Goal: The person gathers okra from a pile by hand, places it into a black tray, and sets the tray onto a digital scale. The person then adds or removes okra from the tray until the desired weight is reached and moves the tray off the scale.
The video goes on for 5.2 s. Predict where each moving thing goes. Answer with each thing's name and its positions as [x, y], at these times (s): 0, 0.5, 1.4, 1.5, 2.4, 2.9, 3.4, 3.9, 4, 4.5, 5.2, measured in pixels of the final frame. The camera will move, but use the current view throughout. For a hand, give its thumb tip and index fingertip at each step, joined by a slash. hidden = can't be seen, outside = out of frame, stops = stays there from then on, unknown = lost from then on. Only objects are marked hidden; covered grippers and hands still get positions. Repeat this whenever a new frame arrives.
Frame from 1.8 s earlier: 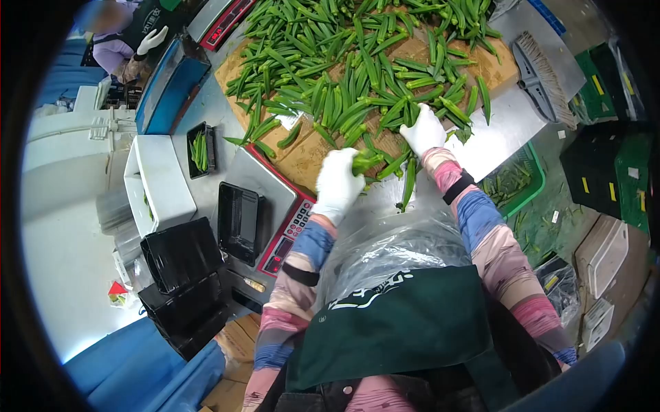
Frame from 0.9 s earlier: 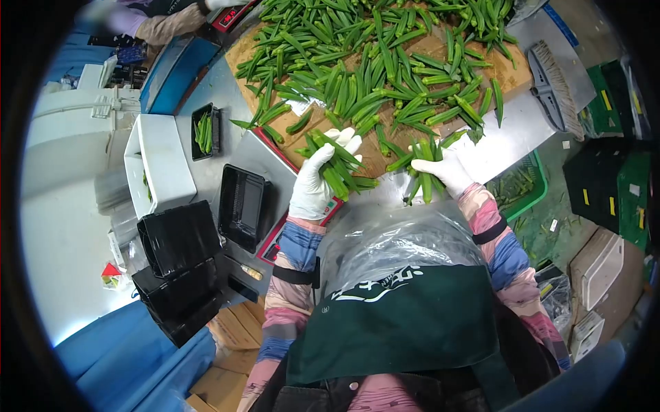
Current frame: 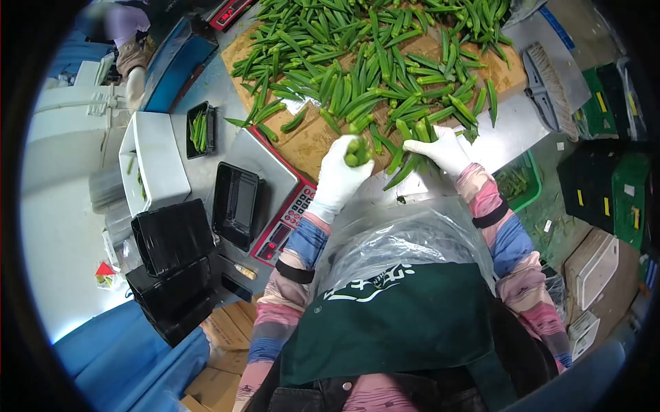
black plastic tray: [237, 205] [237, 205] [237, 205] [237, 205] [237, 205] [239, 200] [193, 159] [214, 137] [206, 133] [199, 132] [199, 132]
bunch of okra pods: [357, 152] [353, 176] [228, 207] [228, 207] [228, 207] [233, 201] [190, 160] [213, 136] [205, 132] [198, 130] [198, 130]
bunch of okra pods: [421, 136] [387, 169] hidden hidden hidden hidden hidden hidden hidden hidden hidden
left hand: [372, 164]/[367, 142] [367, 182]/[360, 145] [183, 217]/[181, 204] [177, 232]/[177, 221] [226, 234]/[228, 233] [230, 230]/[235, 231] [186, 190]/[191, 188] [200, 159]/[203, 159] [193, 158]/[194, 160] [146, 236]/[147, 235] [217, 219]/[212, 213]
right hand: [409, 142]/[408, 137] [371, 157]/[367, 156] [323, 160]/[315, 163] [388, 158]/[383, 155] [436, 166]/[437, 166] [415, 171]/[417, 168] [414, 164]/[417, 167] [417, 166]/[418, 168] [415, 165]/[418, 168] [410, 166]/[416, 167] [468, 131]/[479, 127]

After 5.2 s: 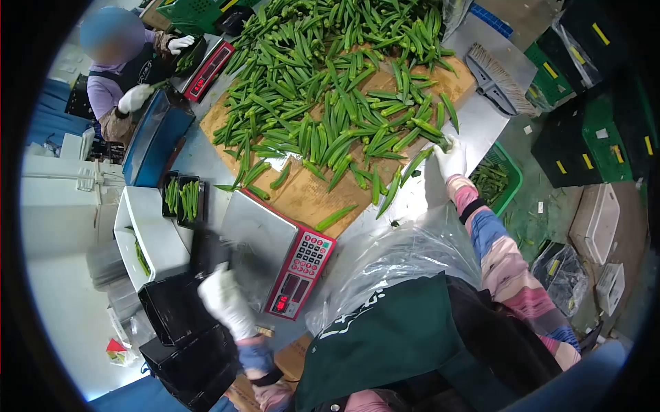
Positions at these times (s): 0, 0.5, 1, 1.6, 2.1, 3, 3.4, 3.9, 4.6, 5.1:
black plastic tray: [211, 257] [238, 255] [245, 258] stops
bunch of okra pods: hidden hidden hidden [410, 133] hidden hidden [338, 112] [353, 135] [397, 196] [348, 211]
bunch of okra pods: hidden hidden hidden [466, 159] [458, 106] [441, 108] [441, 113] [416, 112] [411, 168] [379, 148]
okra pod: [441, 143] [450, 160] hidden hidden hidden hidden hidden hidden hidden hidden
left hand: [229, 274]/[224, 269] [282, 223]/[270, 208] [392, 138]/[395, 128] [422, 138]/[415, 127] [432, 142]/[433, 137] [406, 119]/[402, 112] [362, 105]/[352, 99] [368, 134]/[359, 127] [393, 198]/[389, 182] [337, 212]/[337, 206]
right hand: [437, 145]/[445, 138] [465, 163]/[467, 161] [506, 176]/[506, 166] [475, 165]/[472, 161] [452, 106]/[454, 100] [437, 116]/[445, 106] [440, 122]/[444, 110] [425, 114]/[421, 105] [422, 162]/[415, 156] [392, 151]/[381, 136]

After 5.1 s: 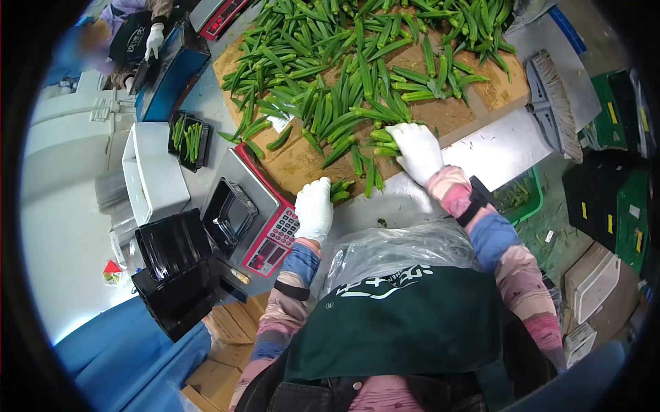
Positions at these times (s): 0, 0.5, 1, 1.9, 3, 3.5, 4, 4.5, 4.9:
bunch of okra pods: [340, 191] [332, 181] [347, 188] [346, 202] [204, 221] [204, 238] stops
bunch of okra pods: [385, 143] [407, 124] [390, 134] [392, 191] hidden hidden hidden hidden hidden
okra pod: hidden hidden hidden hidden hidden hidden hidden [210, 234] [177, 269]
left hand: [324, 195]/[325, 190] [339, 181]/[344, 166] [343, 194]/[358, 165] [352, 215]/[359, 190] [197, 228]/[196, 203] [180, 261]/[184, 251] [216, 250]/[220, 244] [216, 233]/[208, 229] [174, 262]/[171, 256]
right hand: [399, 150]/[389, 130] [404, 142]/[405, 113] [402, 147]/[399, 120] [373, 201]/[375, 178] [208, 223]/[214, 209] [376, 186]/[369, 185] [377, 205]/[374, 206] stops

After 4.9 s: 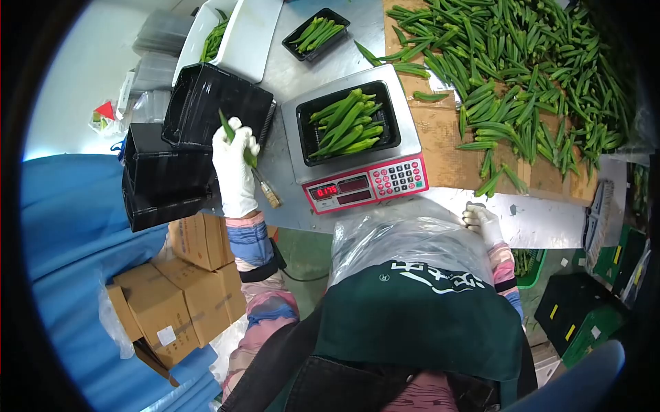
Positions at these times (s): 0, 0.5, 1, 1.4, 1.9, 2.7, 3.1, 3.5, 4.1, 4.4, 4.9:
black plastic tray: [348, 124] [350, 114] [321, 53] [317, 39] stops
black plastic tray: hidden hidden hidden hidden hidden [149, 68] [347, 116] [343, 122] stops
bunch of okra pods: [345, 125] [347, 113] [321, 49] [317, 36] stops
okra pod: [236, 139] [297, 124] [275, 81] [259, 48] [171, 122] [276, 133] [374, 154] hidden hidden hidden hidden
bunch of okra pods: hidden hidden hidden hidden hidden hidden hidden [491, 155] [505, 137] [492, 112] [503, 149]
bunch of okra pods: hidden hidden hidden hidden hidden [508, 179] [505, 172] [533, 161] [530, 148] [545, 144] [576, 153]
left hand: [243, 128]/[239, 119] [308, 129]/[310, 129] [294, 64]/[292, 62] [269, 48]/[268, 44] [183, 115]/[185, 116] [180, 100]/[176, 96] [383, 154]/[385, 144] [497, 170]/[493, 158] [504, 138]/[510, 129] [507, 125]/[502, 106] [499, 154]/[506, 141]
right hand: [477, 207]/[468, 207] [478, 208]/[468, 208] [478, 207]/[468, 210] [477, 208]/[468, 211] [475, 206]/[466, 209] [495, 185]/[500, 179] [506, 185]/[510, 170] [527, 165]/[532, 154] [528, 161]/[533, 152] [548, 156]/[550, 146] [579, 150]/[570, 136]

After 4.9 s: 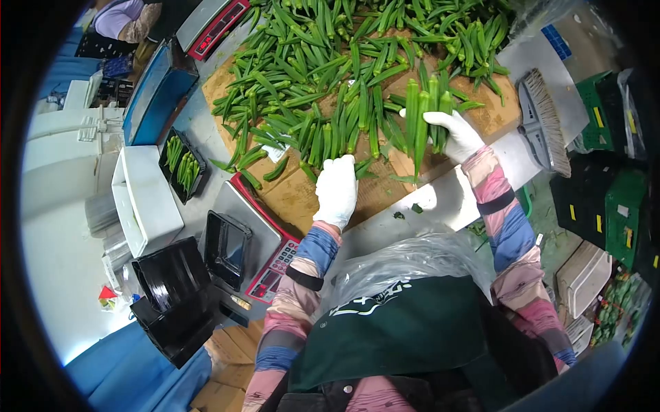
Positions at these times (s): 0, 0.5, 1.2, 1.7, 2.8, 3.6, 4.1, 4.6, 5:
black plastic tray: [227, 248] [227, 248] [227, 248] [227, 248] [227, 248] [227, 248] [226, 242] [234, 234] [183, 189]
bunch of okra pods: [360, 168] [357, 185] [316, 238] [312, 259] [217, 254] [223, 250] [222, 243] [230, 237] [181, 189]
bunch of okra pods: [426, 118] [428, 163] [366, 222] [379, 217] hidden hidden hidden hidden hidden
left hand: [355, 180]/[350, 164] [346, 193]/[348, 178] [312, 245]/[320, 213] [314, 272]/[317, 227] [185, 253]/[195, 233] [200, 294]/[202, 283] [224, 267]/[203, 264] [217, 273]/[220, 265] [175, 224]/[177, 218]
right hand: [425, 114]/[409, 103] [436, 157]/[411, 143] [361, 226]/[355, 215] [368, 220]/[366, 214] [204, 263]/[212, 248] [262, 214]/[251, 207] [236, 252]/[216, 232] [271, 231]/[257, 211] [305, 226]/[296, 208]

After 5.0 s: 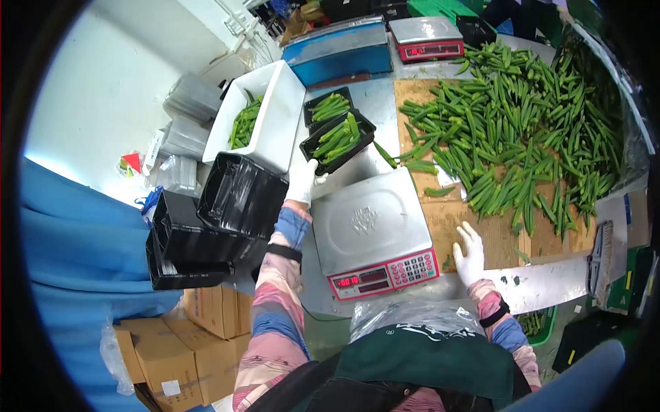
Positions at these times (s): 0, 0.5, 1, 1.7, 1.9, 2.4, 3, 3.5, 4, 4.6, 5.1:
black plastic tray: [337, 141] [335, 128] stops
black plastic tray: hidden hidden hidden [348, 214] [357, 206] [363, 213] stops
bunch of okra pods: [338, 139] [335, 125] stops
okra pod: hidden hidden hidden hidden hidden hidden hidden [554, 226] [581, 247] hidden hidden
okra pod: hidden hidden hidden hidden hidden hidden hidden hidden hidden [498, 244] [516, 233]
left hand: [316, 161]/[320, 158] [274, 159]/[265, 144] [224, 190]/[229, 201] [363, 247]/[361, 233] [425, 216]/[424, 192] [499, 200]/[491, 175] [500, 277]/[517, 264] [522, 233]/[529, 227] [547, 279]/[548, 271] [496, 245]/[494, 243] [517, 236]/[518, 232]
right hand: [456, 247]/[460, 228] [461, 253]/[463, 240] [454, 264]/[455, 251] [482, 266]/[484, 256] [506, 249]/[510, 236] [512, 197]/[509, 180] [540, 277]/[538, 258] [547, 228]/[560, 221] [584, 240]/[583, 234] [553, 257]/[556, 252] [542, 264]/[547, 255]

